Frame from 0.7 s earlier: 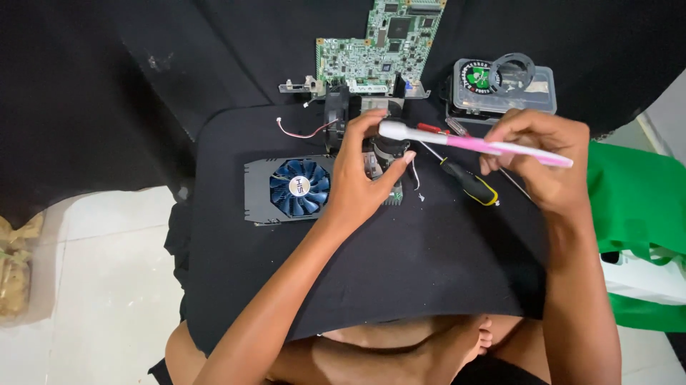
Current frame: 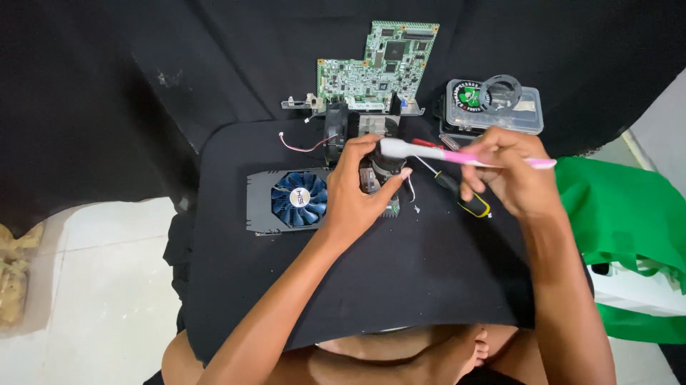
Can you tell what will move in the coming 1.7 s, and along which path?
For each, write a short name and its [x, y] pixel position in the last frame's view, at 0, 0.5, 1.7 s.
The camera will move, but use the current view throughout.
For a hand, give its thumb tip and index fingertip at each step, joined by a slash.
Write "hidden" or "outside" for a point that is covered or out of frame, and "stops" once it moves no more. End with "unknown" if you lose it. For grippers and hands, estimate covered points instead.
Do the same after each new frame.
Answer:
pink and white toothbrush: [467, 158] [467, 163] [425, 186]
projector lens assembly: [384, 168] [386, 170] [405, 183]
left hand: [408, 169]/[380, 144] [408, 172]/[389, 138] [415, 207]/[407, 186]
right hand: [481, 152]/[471, 155] [483, 158]/[473, 161] [433, 180]/[432, 162]

